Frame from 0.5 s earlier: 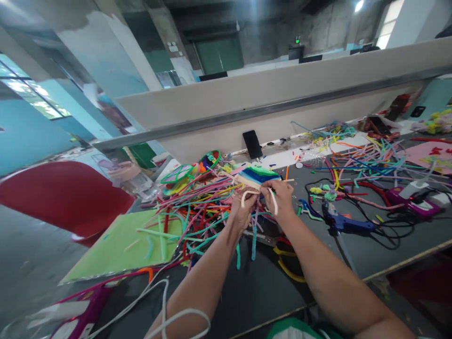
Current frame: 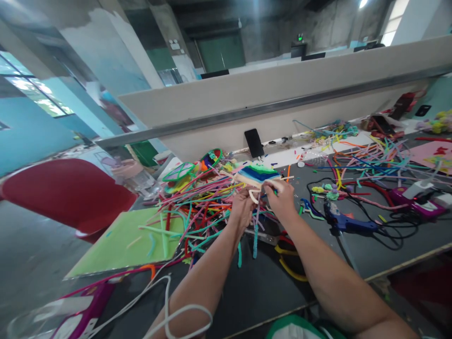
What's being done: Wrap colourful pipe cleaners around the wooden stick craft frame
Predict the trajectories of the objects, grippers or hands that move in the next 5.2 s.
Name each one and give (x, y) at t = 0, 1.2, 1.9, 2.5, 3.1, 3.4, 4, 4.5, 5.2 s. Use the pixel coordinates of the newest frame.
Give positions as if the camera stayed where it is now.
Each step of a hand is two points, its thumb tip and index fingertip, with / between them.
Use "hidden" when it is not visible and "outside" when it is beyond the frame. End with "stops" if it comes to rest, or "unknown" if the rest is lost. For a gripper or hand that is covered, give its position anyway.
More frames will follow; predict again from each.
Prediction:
left hand: (260, 193)/(258, 191) (261, 193)/(257, 189) (260, 193)/(256, 190) (252, 189)/(253, 188) (254, 191)/(254, 189) (252, 190)/(251, 187) (253, 190)/(254, 187) (261, 194)/(261, 196) (257, 190)/(256, 192)
right hand: (266, 186)/(262, 187) (263, 190)/(263, 190) (261, 189)/(257, 190) (267, 185)/(267, 187) (271, 185)/(272, 188) (268, 185)/(275, 176) (264, 188)/(264, 185) (266, 186)/(272, 192) (269, 184)/(272, 177)

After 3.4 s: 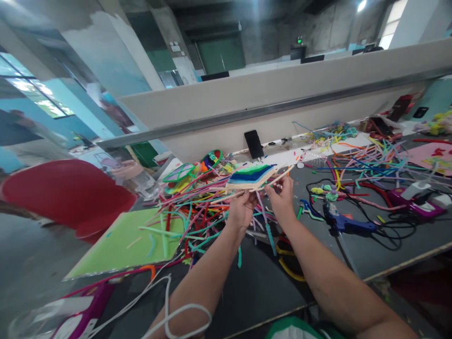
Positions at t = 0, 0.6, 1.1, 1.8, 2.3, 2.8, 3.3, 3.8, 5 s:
green, blue and cream woven pipe cleaner craft: (252, 176) (254, 176) (256, 178) (251, 177) (252, 177) (265, 167) (258, 167) (249, 173) (244, 175)
left hand: (252, 190)/(251, 188) (253, 191)/(254, 188) (261, 194)/(261, 197) (257, 190)/(256, 192) (256, 191)/(255, 194) (238, 181)/(235, 179) (246, 185)/(246, 183) (260, 187)/(259, 192) (257, 187)/(256, 195)
right hand: (268, 186)/(275, 177) (263, 189)/(263, 186) (266, 187)/(271, 193) (269, 185)/(271, 178) (270, 184)/(271, 184) (280, 176)/(280, 175) (277, 178)/(278, 176) (270, 184)/(270, 182) (268, 183)/(267, 185)

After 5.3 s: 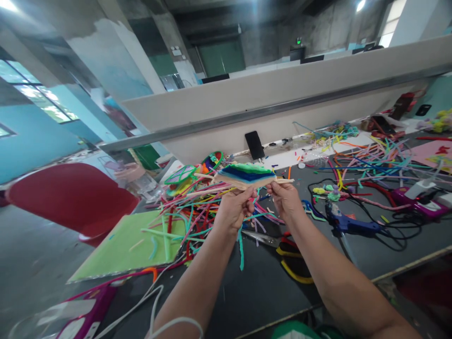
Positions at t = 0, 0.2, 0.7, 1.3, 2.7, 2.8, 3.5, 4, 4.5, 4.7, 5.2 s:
green, blue and cream woven pipe cleaner craft: (246, 175) (246, 174) (249, 174) (249, 174) (237, 205) (237, 206) (230, 213) (230, 212) (231, 213) (230, 212) (227, 214)
left hand: (255, 187)/(255, 195) (256, 187)/(254, 196) (261, 190)/(258, 197) (261, 191)/(260, 193) (261, 199)/(250, 198) (260, 199)/(249, 198) (257, 211)/(248, 205) (257, 210)/(250, 205) (258, 210)/(255, 204) (258, 206)/(251, 206) (254, 212)/(254, 210)
right hand: (271, 182)/(271, 183) (271, 183)/(272, 181) (275, 179)/(275, 181) (276, 178)/(276, 180) (259, 192)/(260, 198) (260, 191)/(260, 198) (259, 196)/(263, 200) (260, 194)/(266, 200) (259, 195)/(262, 199) (261, 193)/(261, 190) (259, 195)/(258, 195)

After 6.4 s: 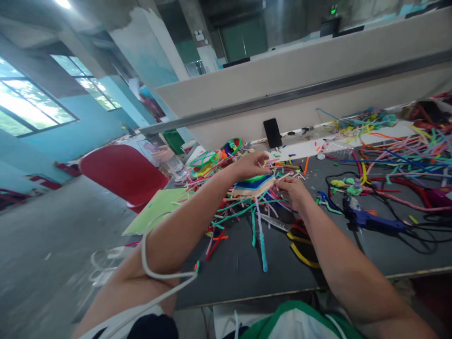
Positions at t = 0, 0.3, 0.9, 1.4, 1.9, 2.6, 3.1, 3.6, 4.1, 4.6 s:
green, blue and cream woven pipe cleaner craft: (253, 185) (271, 162) (286, 146) (278, 151) (274, 154) (271, 157) stops
left hand: (270, 173)/(270, 162) (276, 188)/(274, 184) (262, 173)/(262, 167) (279, 170)/(276, 166) (278, 168)/(277, 172) (273, 168)/(273, 175) (274, 170)/(274, 175) (273, 170)/(273, 176) (272, 170)/(272, 176) (271, 174)/(270, 174)
right hand: (273, 181)/(278, 187) (291, 167)/(292, 173) (311, 159)/(311, 165) (302, 162)/(301, 166) (298, 164)/(297, 167) (297, 164)/(295, 166) (299, 165)/(300, 165) (296, 166)/(298, 167) stops

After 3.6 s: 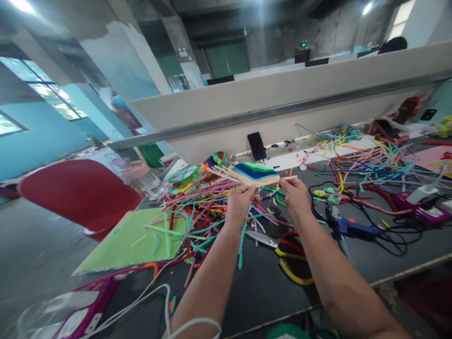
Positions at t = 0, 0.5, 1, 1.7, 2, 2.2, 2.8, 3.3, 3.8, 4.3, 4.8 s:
green, blue and cream woven pipe cleaner craft: (254, 173) (254, 173) (256, 174) (251, 184) (247, 187) (255, 190) (250, 199) (244, 201) (242, 206) (243, 208) (237, 207)
left hand: (258, 185)/(258, 191) (257, 184)/(257, 191) (256, 189)/(255, 189) (243, 202)/(243, 195) (252, 214)/(247, 196) (266, 195)/(268, 185) (260, 195)/(263, 195) (253, 193)/(256, 195) (255, 194)/(258, 195) (257, 196)/(260, 197) (253, 194)/(255, 195)
right hand: (280, 180)/(282, 181) (280, 181)/(282, 183) (280, 180)/(282, 184) (275, 184)/(277, 187) (270, 187)/(273, 189) (267, 190)/(270, 192) (263, 192)/(266, 196) (266, 189)/(264, 189) (260, 197)/(261, 197) (257, 197)/(260, 203) (256, 204)/(255, 204)

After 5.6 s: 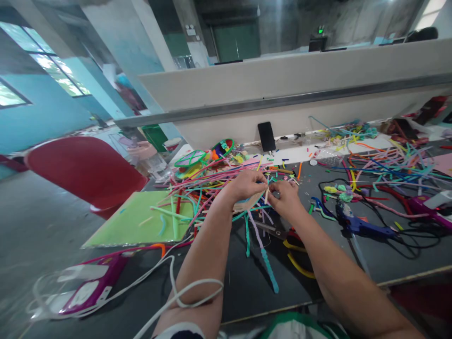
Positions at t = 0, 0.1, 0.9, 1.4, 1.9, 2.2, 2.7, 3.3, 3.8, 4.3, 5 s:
green, blue and cream woven pipe cleaner craft: (248, 198) (249, 198) (249, 199) (244, 198) (246, 199) (244, 199) (254, 190) (256, 191) (273, 164) (270, 163) (274, 186)
left hand: (266, 186)/(267, 188) (267, 187)/(267, 189) (269, 189)/(270, 190) (264, 186)/(264, 189) (263, 186)/(265, 187) (264, 190)/(265, 190) (259, 181)/(265, 178) (265, 182)/(269, 184) (245, 156)/(245, 147) (253, 170)/(243, 181) (265, 179)/(259, 186)
right hand: (268, 194)/(269, 194) (270, 192)/(270, 192) (269, 191)/(269, 195) (267, 191)/(267, 188) (264, 192)/(266, 198) (267, 190)/(265, 197) (272, 187)/(271, 191) (271, 186)/(270, 195) (290, 171)/(287, 174) (287, 175)/(283, 175) (281, 183)/(278, 179)

